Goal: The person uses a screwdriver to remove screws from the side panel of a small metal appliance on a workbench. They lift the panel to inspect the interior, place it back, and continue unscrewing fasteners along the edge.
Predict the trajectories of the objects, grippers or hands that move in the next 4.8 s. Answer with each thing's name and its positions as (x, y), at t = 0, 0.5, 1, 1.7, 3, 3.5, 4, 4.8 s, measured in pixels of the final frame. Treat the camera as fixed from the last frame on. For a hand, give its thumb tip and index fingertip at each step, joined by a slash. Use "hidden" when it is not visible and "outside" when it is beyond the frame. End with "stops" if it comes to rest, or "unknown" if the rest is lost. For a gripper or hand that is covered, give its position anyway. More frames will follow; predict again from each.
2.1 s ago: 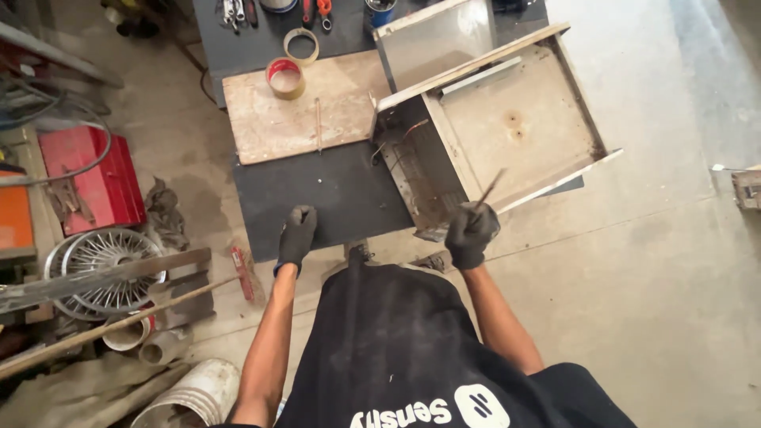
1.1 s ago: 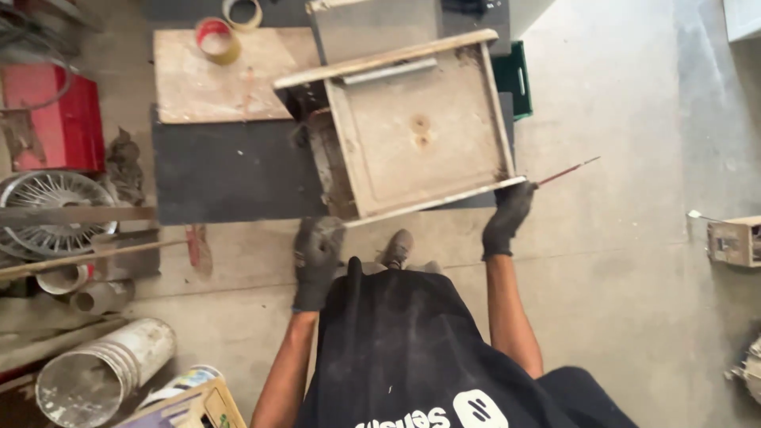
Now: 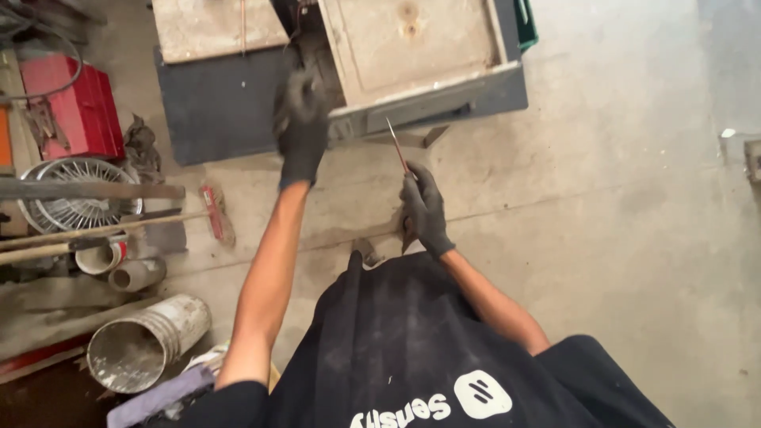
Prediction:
red-shafted screwdriver: (407, 170) (389, 173) (386, 172) (386, 172) (388, 167) (384, 165) (379, 165) (376, 165)
left hand: (315, 95)/(308, 94) (362, 74)/(331, 71) (361, 76)/(329, 71) (361, 76)/(328, 70) (363, 70)/(337, 74) (360, 71)/(339, 73) (358, 73)/(336, 74) (358, 77)/(337, 80)
right hand: (408, 179)/(407, 165) (389, 184)/(388, 165) (388, 182)/(386, 163) (387, 182)/(385, 163) (391, 180)/(391, 161) (389, 178)/(386, 160) (384, 180)/(382, 164) (387, 172)/(395, 194)

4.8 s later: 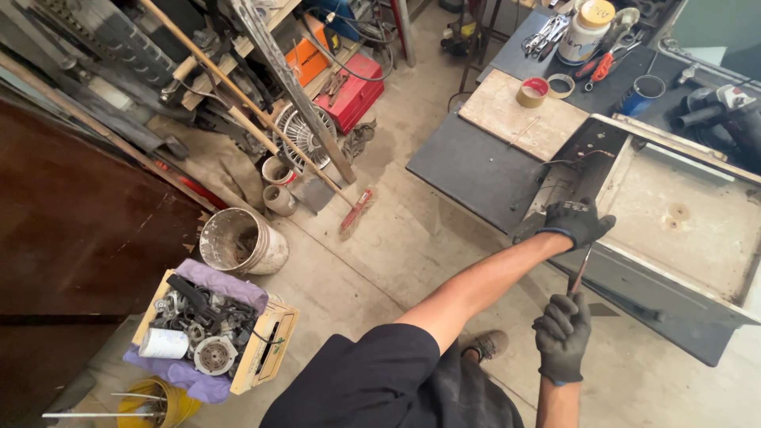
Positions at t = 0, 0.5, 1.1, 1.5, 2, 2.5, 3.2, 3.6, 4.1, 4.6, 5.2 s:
red-shafted screwdriver: (577, 281) (582, 280) (580, 280) (588, 282) (576, 275) (573, 279) (561, 285) (563, 290) (566, 285) (553, 281) (562, 285)
left hand: (614, 218)/(585, 207) (615, 219)/(587, 205) (583, 228)/(566, 227) (601, 219)/(575, 207) (598, 217)/(572, 205) (585, 263)/(565, 269) (586, 277)/(575, 289) (587, 278)/(580, 293) (573, 282)/(561, 290) (567, 277)/(555, 288) (572, 278)/(564, 291)
right hand: (579, 293)/(574, 313) (579, 290)/(586, 273) (581, 295)/(579, 268) (588, 277)/(571, 302) (562, 284)/(579, 269) (581, 275)/(563, 290) (552, 314)/(536, 301) (544, 304)/(549, 314) (550, 305)/(546, 306) (527, 300)/(530, 302) (554, 309)/(541, 296)

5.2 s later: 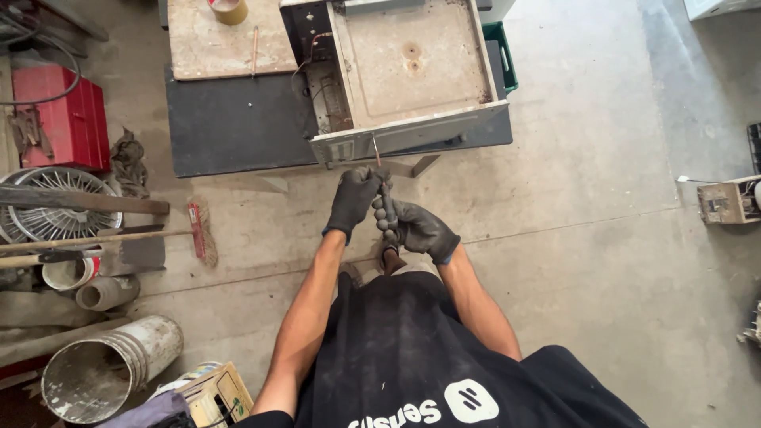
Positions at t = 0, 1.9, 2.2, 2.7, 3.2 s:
left hand: (381, 174)/(385, 189) (394, 154)/(398, 164) (384, 161)/(387, 172) (383, 155)/(387, 162) (383, 154)/(386, 159)
right hand: (391, 205)/(376, 203) (382, 183)/(391, 194) (382, 186)/(376, 184) (368, 191)/(379, 179) (369, 197)/(368, 190)

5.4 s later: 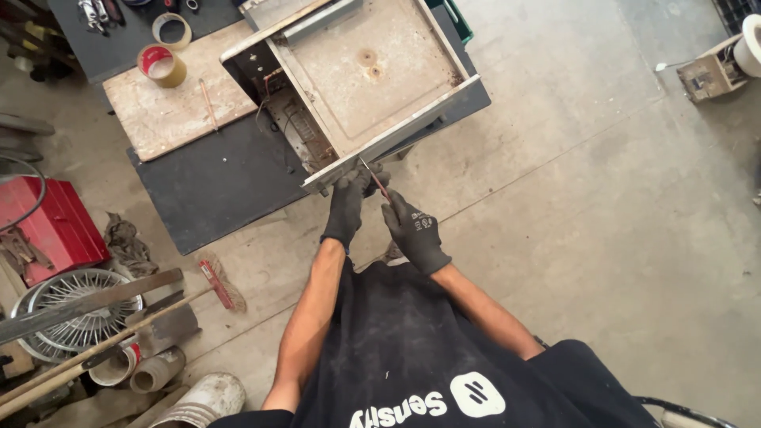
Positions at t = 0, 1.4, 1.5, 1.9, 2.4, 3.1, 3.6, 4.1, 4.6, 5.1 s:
red-shafted screwdriver: (385, 194) (387, 199) (389, 200) (390, 200) (388, 204) (392, 205) (389, 205) (443, 189) (409, 195) (381, 205)
left hand: (372, 168)/(383, 164) (376, 166)/(383, 173) (377, 166)/(383, 172) (378, 165)/(384, 167) (371, 163)/(378, 165) (367, 162)/(375, 160) (366, 159)/(371, 158) (357, 187)/(366, 192) (249, 188)/(246, 193) (242, 184)/(237, 183)
right hand: (385, 208)/(388, 193) (395, 206)/(383, 208) (383, 210)/(386, 209) (399, 203)/(384, 209) (398, 207)/(385, 210) (395, 214)/(399, 204) (388, 218)/(394, 207) (440, 201)/(442, 196) (415, 207)/(414, 204) (382, 217)/(383, 214)

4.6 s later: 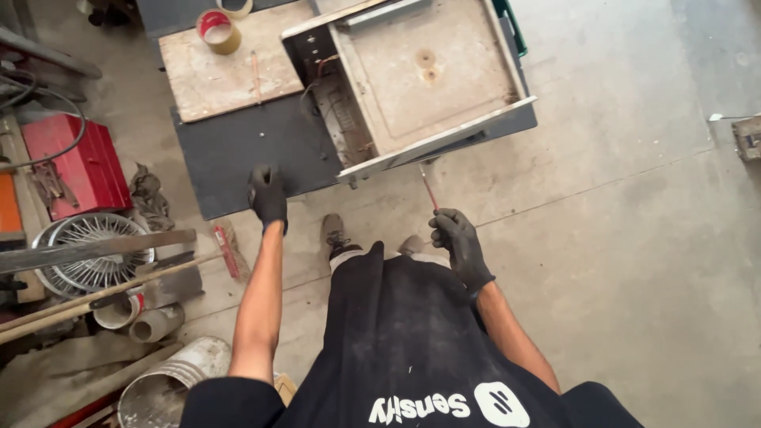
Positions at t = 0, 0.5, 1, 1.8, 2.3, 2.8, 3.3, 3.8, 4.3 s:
red-shafted screwdriver: (434, 204) (404, 210) (390, 220) (396, 210) (397, 214) (398, 212) (395, 215) (394, 201) (395, 198)
left hand: (275, 170)/(272, 174) (269, 164)/(265, 162) (310, 187)/(309, 190) (374, 150)/(367, 155) (370, 153)/(365, 159) (370, 153)/(366, 158) (370, 153)/(365, 161) stops
right hand: (438, 218)/(437, 214) (402, 222)/(404, 218) (389, 229)/(393, 221) (398, 220)/(396, 206) (399, 220)/(398, 207) (400, 219)/(399, 204) (396, 221)/(396, 206) (402, 214)/(390, 196) (391, 217)/(395, 196)

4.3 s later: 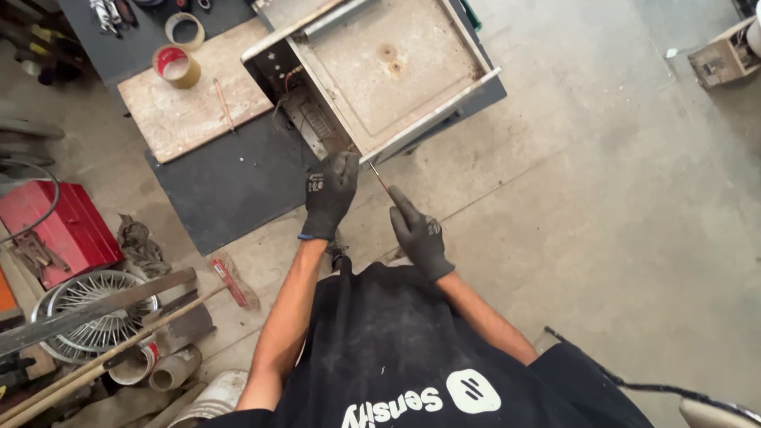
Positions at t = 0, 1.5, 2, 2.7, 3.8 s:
red-shafted screwdriver: (390, 193) (399, 206) stops
left hand: (356, 151)/(352, 169) (389, 183)/(396, 193) (387, 186)/(396, 194) (389, 185)/(397, 191) (385, 181)/(396, 187)
right hand: (391, 212)/(389, 191) (412, 209)/(394, 211) (408, 213)/(392, 219) (410, 207)/(388, 213) (412, 210)/(393, 209)

